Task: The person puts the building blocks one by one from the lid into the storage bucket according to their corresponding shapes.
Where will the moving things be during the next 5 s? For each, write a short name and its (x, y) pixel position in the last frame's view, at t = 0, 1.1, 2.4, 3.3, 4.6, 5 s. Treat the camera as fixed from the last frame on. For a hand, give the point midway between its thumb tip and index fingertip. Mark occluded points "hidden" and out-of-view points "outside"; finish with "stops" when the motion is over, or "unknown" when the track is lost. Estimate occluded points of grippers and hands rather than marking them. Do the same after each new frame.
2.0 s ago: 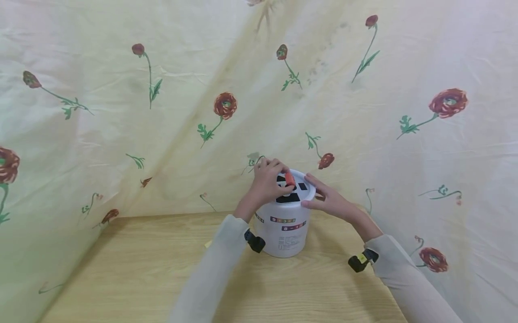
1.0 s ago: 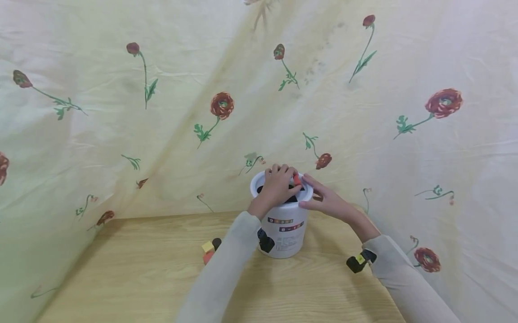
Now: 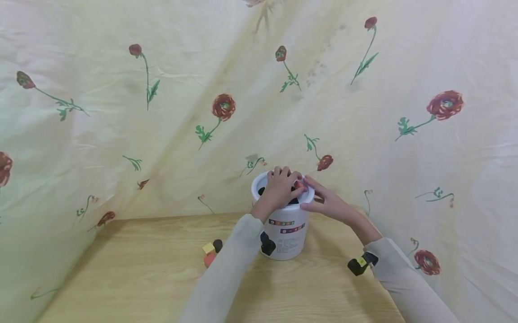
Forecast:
left hand: (311, 183) (311, 182) (306, 182) (246, 202) (212, 282) (213, 278)

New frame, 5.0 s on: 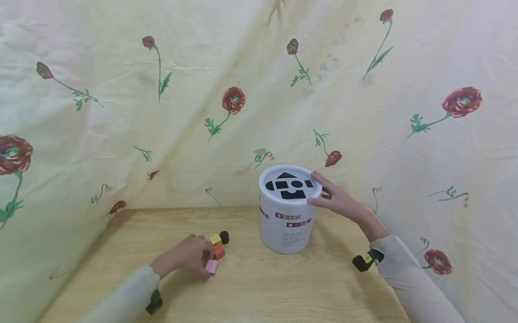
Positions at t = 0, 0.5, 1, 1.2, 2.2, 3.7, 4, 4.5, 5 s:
pink block: (211, 266) (212, 259) (213, 247) (215, 232) (246, 186) (270, 179) (269, 179) (270, 178) (270, 184)
left hand: (219, 269) (220, 261) (220, 249) (222, 235) (254, 189) (282, 182) stops

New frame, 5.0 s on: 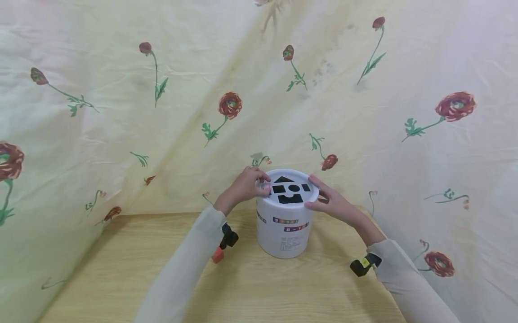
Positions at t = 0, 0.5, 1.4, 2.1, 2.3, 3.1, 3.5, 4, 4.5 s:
orange-red cube block: (218, 256) (218, 256) (218, 256) (218, 256) (218, 256) (218, 253) (221, 252) (223, 252) (223, 241)
left hand: (279, 187) (279, 187) (267, 184) (238, 213) (233, 227) (225, 253) (231, 254) (231, 254) (231, 241)

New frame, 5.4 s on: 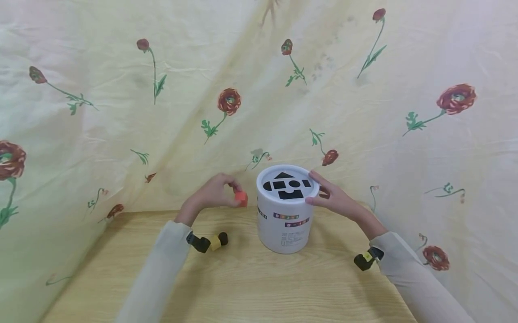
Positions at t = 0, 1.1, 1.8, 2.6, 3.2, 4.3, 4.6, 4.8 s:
orange-red cube block: (241, 198) (268, 176) (276, 178) (278, 185) hidden hidden hidden hidden
left hand: (249, 199) (275, 176) (286, 178) (287, 183) (285, 183) (244, 209) (238, 224) (236, 232)

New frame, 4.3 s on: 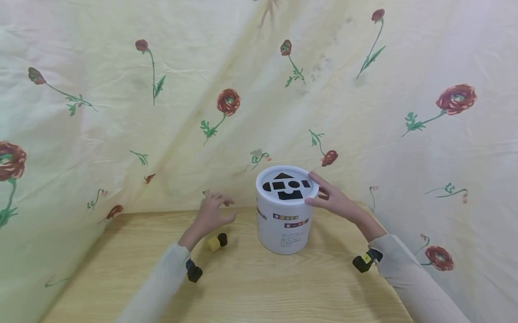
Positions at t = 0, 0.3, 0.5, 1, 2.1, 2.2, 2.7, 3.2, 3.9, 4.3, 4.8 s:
dark brown cylinder block: (223, 240) (223, 240) (223, 240) (223, 239) (225, 231) (226, 229) (232, 212) (251, 187) (282, 175) (290, 178) (292, 179)
left hand: (243, 210) (238, 225) (235, 233) (233, 241) (236, 234) (237, 231) (243, 215) (262, 191) (293, 176) (300, 178) (303, 179)

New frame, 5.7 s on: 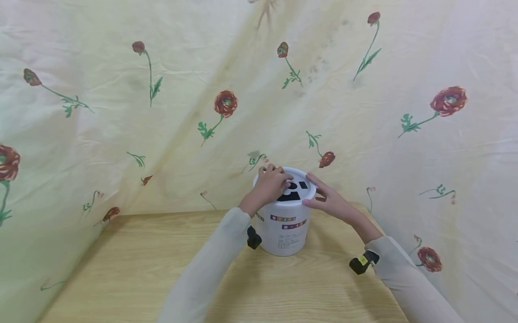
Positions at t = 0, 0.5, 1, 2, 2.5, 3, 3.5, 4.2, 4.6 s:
yellow block: (212, 246) (212, 246) (212, 246) (212, 246) (210, 243) (211, 244) (210, 242) (211, 239) (216, 226)
left hand: (300, 181) (293, 180) (264, 182) (225, 223) (221, 239) (219, 244) (219, 245) (221, 243) (225, 231)

